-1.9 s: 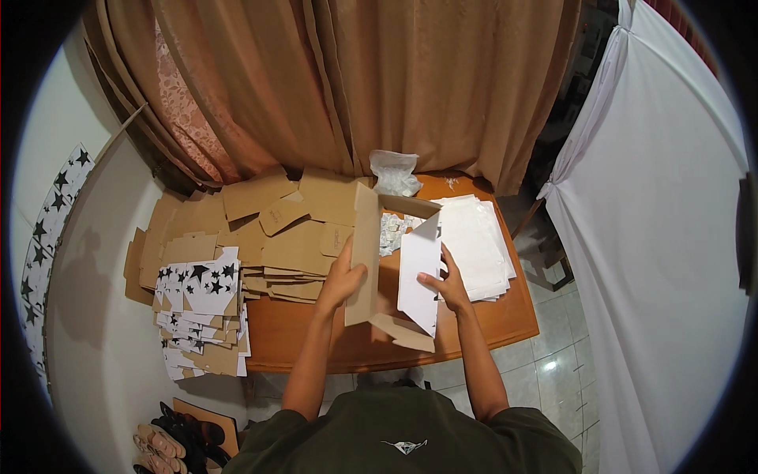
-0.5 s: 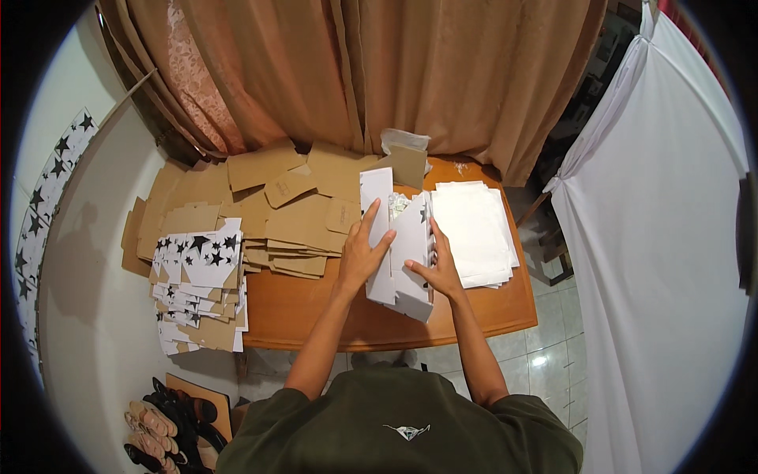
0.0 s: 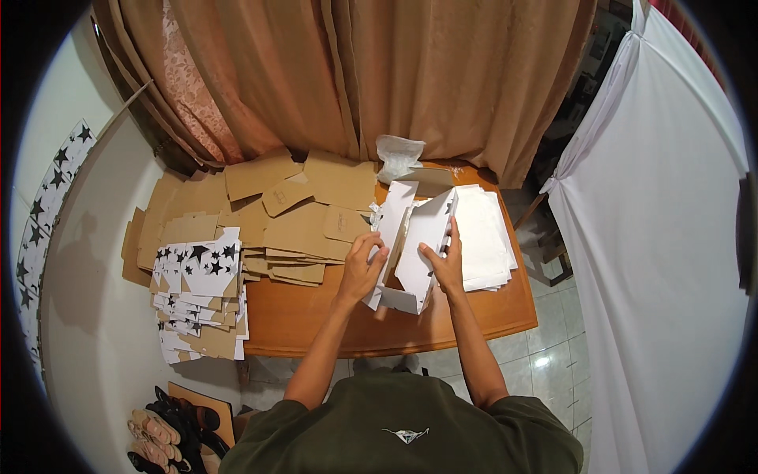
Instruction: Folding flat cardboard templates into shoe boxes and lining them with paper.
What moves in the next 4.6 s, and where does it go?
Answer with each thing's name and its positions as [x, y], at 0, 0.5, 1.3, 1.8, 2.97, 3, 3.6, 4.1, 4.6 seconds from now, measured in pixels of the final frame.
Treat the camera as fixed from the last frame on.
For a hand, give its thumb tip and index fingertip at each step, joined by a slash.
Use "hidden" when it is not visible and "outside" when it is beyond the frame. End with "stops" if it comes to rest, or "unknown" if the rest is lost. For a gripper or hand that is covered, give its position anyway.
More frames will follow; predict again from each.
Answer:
star-patterned cardboard shoe box: [409, 244] [416, 238] [405, 242] [402, 242] [370, 252] [369, 252] [372, 266] stops
left hand: [391, 254]/[380, 242] [397, 305]/[394, 240] [395, 265]/[389, 223] [417, 290]/[388, 226] [354, 289]/[391, 239] [353, 287]/[390, 237] [356, 301]/[392, 253] [364, 302]/[393, 253] [367, 300]/[395, 251]
right hand: [420, 247]/[452, 219] [428, 236]/[462, 209] [414, 249]/[449, 216] [405, 253]/[444, 224] [425, 278]/[420, 243] [424, 280]/[414, 246] [420, 296]/[403, 266] [405, 285]/[419, 243] [404, 281]/[419, 248]

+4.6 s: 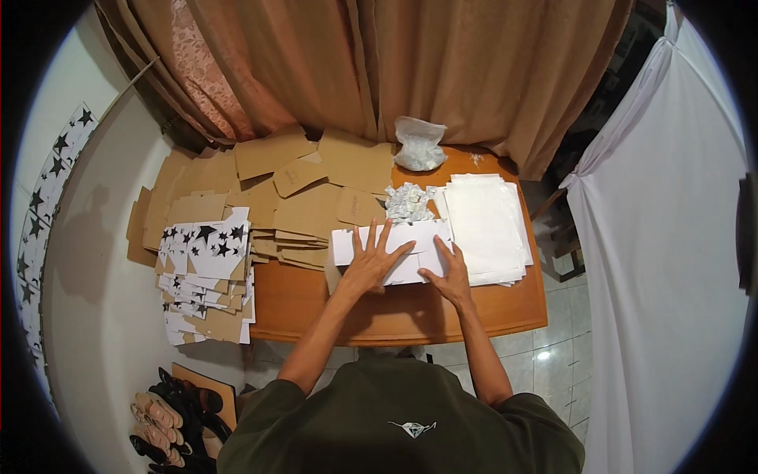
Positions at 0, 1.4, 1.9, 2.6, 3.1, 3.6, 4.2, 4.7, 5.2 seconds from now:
star-patterned cardboard shoe box: [392, 254] [398, 248] [395, 248] [400, 200] [402, 264] [400, 272] [408, 270] [397, 227] [398, 237]
left hand: [382, 289]/[414, 241] [366, 281]/[369, 254] [362, 269]/[339, 235] [349, 248]/[325, 231] [359, 291]/[344, 275] [343, 260]/[342, 251] [370, 260]/[372, 256] [367, 266]/[363, 259] [394, 271]/[388, 269]
right hand: [421, 272]/[439, 239] [424, 262]/[445, 231] [422, 264]/[454, 225] [454, 241]/[470, 229] [442, 288]/[453, 280] [448, 307]/[451, 296] [438, 295]/[442, 284] [473, 270]/[457, 258] [424, 277]/[435, 268]

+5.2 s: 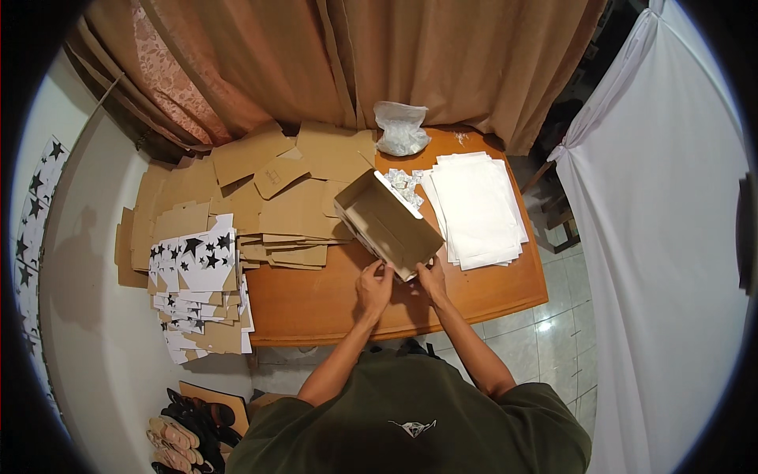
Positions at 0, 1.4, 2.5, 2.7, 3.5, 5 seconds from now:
star-patterned cardboard shoe box: [388, 228] [389, 264] [392, 266] [391, 265] [394, 254] [394, 254]
white lining paper sheet: [478, 210] [478, 210] [478, 210] [478, 210] [478, 210] [503, 193]
left hand: [387, 263]/[381, 262] [354, 291]/[337, 267] [352, 290]/[347, 273] [352, 288]/[344, 272] [465, 275]/[462, 268] [493, 194]/[489, 192]
right hand: [419, 266]/[429, 255] [430, 268]/[444, 246] [426, 279]/[437, 252] [427, 278]/[439, 251] [483, 267]/[493, 249] [533, 211]/[529, 196]

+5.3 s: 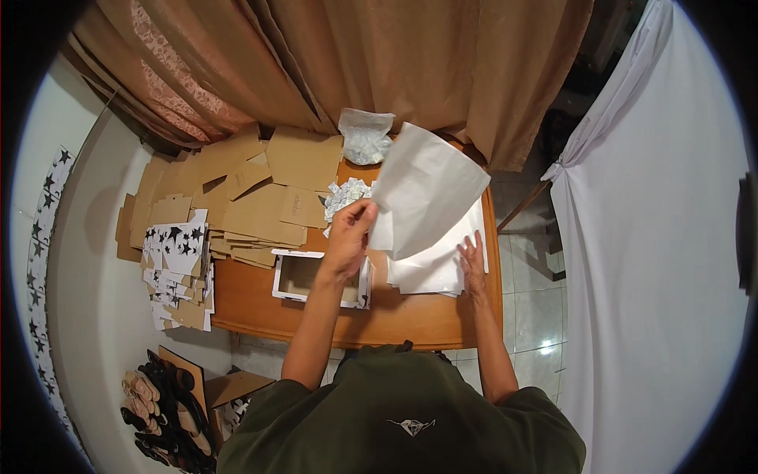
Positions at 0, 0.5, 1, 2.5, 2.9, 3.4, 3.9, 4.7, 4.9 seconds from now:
white lining paper sheet: [426, 192] [328, 269] [318, 303] [337, 274] [328, 275] [335, 277] [340, 280] stops
left hand: [377, 207]/[387, 208] [259, 271]/[279, 265] [243, 285]/[279, 287] [295, 257]/[287, 250] [309, 283]/[309, 270] [322, 291]/[323, 267] [328, 288]/[327, 262] [323, 285]/[336, 268] [322, 287]/[334, 269]
right hand: [475, 248]/[478, 233] [399, 287]/[397, 278] [385, 307]/[386, 301] [388, 269]/[402, 272] [356, 284]/[363, 268] [344, 289]/[350, 266] [352, 279]/[355, 266] [361, 284]/[355, 266] [360, 284]/[352, 267]

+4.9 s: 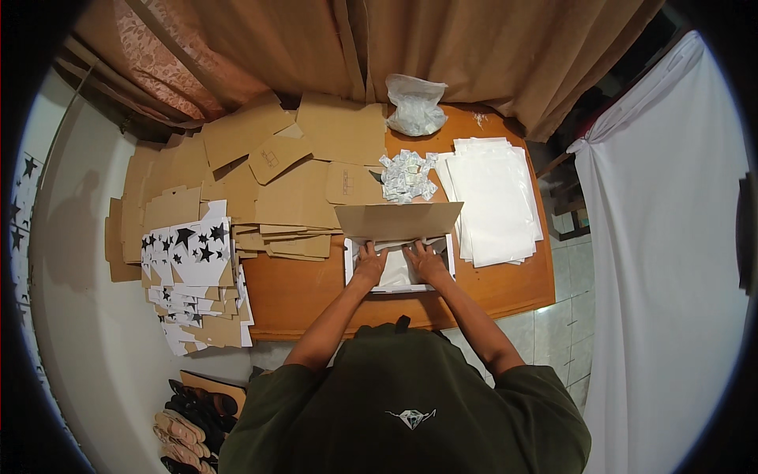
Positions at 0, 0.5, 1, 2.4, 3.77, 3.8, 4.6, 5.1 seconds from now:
left hand: [373, 273]/[384, 251] [393, 236]/[392, 229] [398, 155]/[394, 152] [418, 158]/[415, 150] [380, 203]/[383, 185] [380, 205]/[383, 187] [382, 284]/[388, 273] [377, 286]/[388, 277]
right hand: [417, 264]/[404, 248] [424, 237]/[421, 220] [427, 162]/[424, 154] [424, 155]/[424, 157] [418, 205]/[414, 186] [417, 207]/[414, 186] [416, 280]/[417, 268] [415, 281]/[415, 273]

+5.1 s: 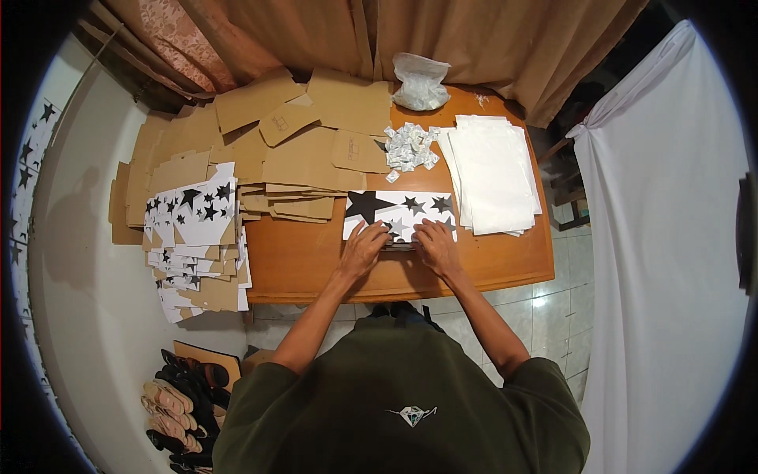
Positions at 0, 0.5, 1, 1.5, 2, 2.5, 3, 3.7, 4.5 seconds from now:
star-patterned cardboard shoe box: [400, 219] [400, 219] [400, 219] [401, 219] [399, 220] [400, 218] [400, 219] [399, 218] [399, 235]
left hand: [377, 247]/[389, 238] [381, 247]/[388, 239] [387, 249]/[389, 242] [390, 249]/[390, 243] [390, 248]/[390, 243] [392, 251]/[391, 244] [393, 248]/[392, 242] [394, 249]/[389, 242] [444, 264]/[397, 276]
right hand: [415, 244]/[415, 235] [413, 248]/[415, 237] [414, 254]/[411, 240] [410, 252]/[410, 241] [410, 251]/[410, 242] [412, 250]/[411, 241] [410, 248]/[410, 240] [424, 235]/[420, 225] [447, 234]/[433, 189]

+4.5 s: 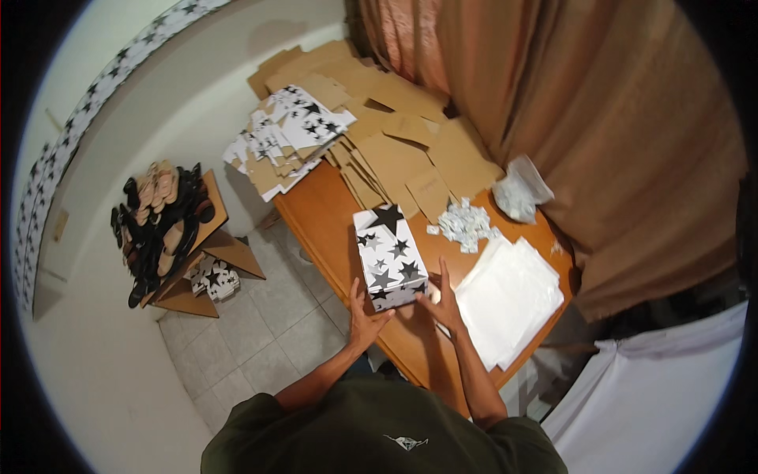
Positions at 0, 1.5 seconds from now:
star-patterned cardboard shoe box: [390, 257] [97, 288]
left hand: [395, 311]/[359, 279] [117, 329]/[97, 327]
right hand: [419, 295]/[446, 259] [134, 312]/[111, 267]

